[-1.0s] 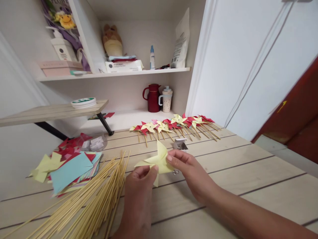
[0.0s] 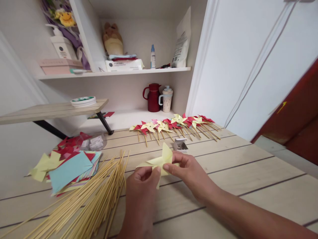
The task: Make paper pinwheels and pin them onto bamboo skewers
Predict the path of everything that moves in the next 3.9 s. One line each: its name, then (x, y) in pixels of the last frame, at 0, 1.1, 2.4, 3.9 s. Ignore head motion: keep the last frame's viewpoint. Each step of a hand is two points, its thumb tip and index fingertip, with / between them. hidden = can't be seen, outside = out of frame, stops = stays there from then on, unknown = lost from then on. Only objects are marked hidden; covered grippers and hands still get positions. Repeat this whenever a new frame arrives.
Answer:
yellow paper pinwheel: (162, 162) (165, 172) (163, 162) (156, 164)
left hand: (162, 166)/(161, 170) (159, 171)/(166, 169) (166, 166)/(163, 161) (154, 164)/(154, 165)
right hand: (164, 165)/(165, 168) (174, 169)/(167, 172) (165, 169)/(171, 172) (176, 150)/(172, 142)

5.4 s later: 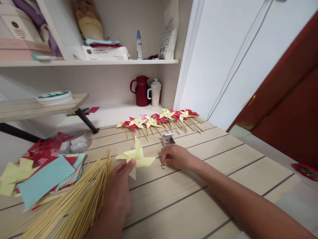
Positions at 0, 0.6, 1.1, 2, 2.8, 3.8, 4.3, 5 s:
yellow paper pinwheel: (137, 157) (137, 158) (137, 158) (135, 158) (135, 158) (149, 160) (152, 160) (153, 160)
left hand: (137, 160)/(135, 159) (138, 159)/(136, 159) (139, 160)/(136, 159) (137, 160)/(135, 162) (137, 160)/(135, 161) (148, 164)/(148, 164) (152, 165)/(148, 161) (149, 165)/(148, 164)
right hand: (167, 162)/(164, 165) (165, 157)/(163, 160) (164, 158)/(164, 159) (160, 156)/(155, 159) (161, 161)/(157, 161) (149, 165)/(147, 164) (152, 165)/(149, 163) (152, 164)/(151, 162)

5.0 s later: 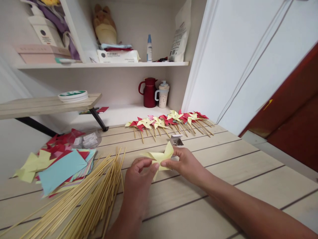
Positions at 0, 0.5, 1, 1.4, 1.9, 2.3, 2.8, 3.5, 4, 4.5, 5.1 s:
yellow paper pinwheel: (161, 159) (158, 160) (148, 160) (143, 158) stops
left hand: (158, 163)/(156, 163) (157, 163)/(156, 167) (148, 161)/(146, 166) (144, 159)/(140, 164) (144, 159)/(141, 164) (145, 159)/(143, 165) stops
right hand: (161, 163)/(160, 161) (160, 161)/(160, 160) (169, 152)/(166, 152) (169, 156)/(163, 156) (170, 159)/(165, 162) (172, 161)/(168, 162) (179, 162)/(175, 165) (179, 166)/(174, 166) (176, 163)/(173, 164) (174, 166)/(170, 164) (172, 160)/(169, 163)

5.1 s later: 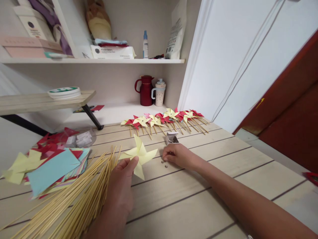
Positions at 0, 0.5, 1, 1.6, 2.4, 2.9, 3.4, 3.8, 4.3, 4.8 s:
yellow paper pinwheel: (139, 155) (139, 155) (139, 155) (139, 156) (138, 156) (142, 157) (151, 154) stops
left hand: (140, 157)/(139, 162) (140, 158)/(139, 162) (140, 157)/(138, 162) (139, 157)/(139, 162) (140, 157)/(139, 162) (142, 158)/(141, 165) (148, 159)/(146, 166) (148, 159)/(147, 167) (150, 160)/(149, 164) (151, 160)/(151, 165)
right hand: (167, 158)/(164, 161) (166, 157)/(165, 158) (164, 154)/(157, 155) (164, 157)/(161, 159) (164, 157)/(162, 160) (161, 151)/(162, 154) (155, 162)/(155, 165) (155, 161)/(156, 167) (156, 159)/(156, 164) (157, 159)/(156, 164)

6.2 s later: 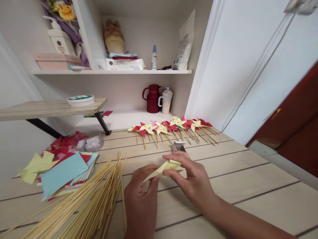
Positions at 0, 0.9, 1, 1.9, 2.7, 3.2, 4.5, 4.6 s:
left hand: (159, 173)/(159, 169) (155, 173)/(159, 173) (154, 174)/(159, 174) (159, 169)/(159, 172) (157, 170)/(160, 172) (159, 170)/(157, 169) (158, 173)/(161, 174) (158, 174)/(161, 176)
right hand: (166, 170)/(164, 157) (165, 170)/(165, 170) (166, 169)/(165, 171) (165, 167)/(166, 168) (165, 168)/(166, 168) (164, 167)/(166, 167) (165, 169)/(165, 168) (166, 170)/(167, 170)

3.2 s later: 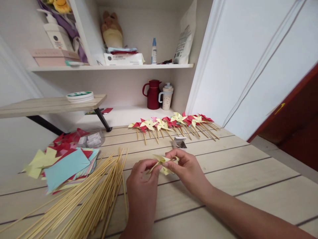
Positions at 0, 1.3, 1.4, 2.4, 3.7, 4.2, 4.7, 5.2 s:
yellow paper pinwheel: (162, 163) (163, 163) (163, 164) (176, 185) (172, 176) (174, 179) (175, 172) (168, 157)
left hand: (159, 164)/(157, 164) (158, 168)/(160, 169) (158, 168)/(161, 171) (164, 184)/(173, 179) (159, 175)/(169, 173) (157, 180)/(169, 174) (163, 174)/(169, 168) (162, 167)/(153, 154)
right hand: (164, 162)/(166, 162) (165, 164)/(165, 163) (166, 165)/(167, 165) (179, 175)/(172, 179) (176, 166)/(171, 170) (177, 171)/(169, 172) (177, 162)/(170, 165) (169, 156)/(175, 159)

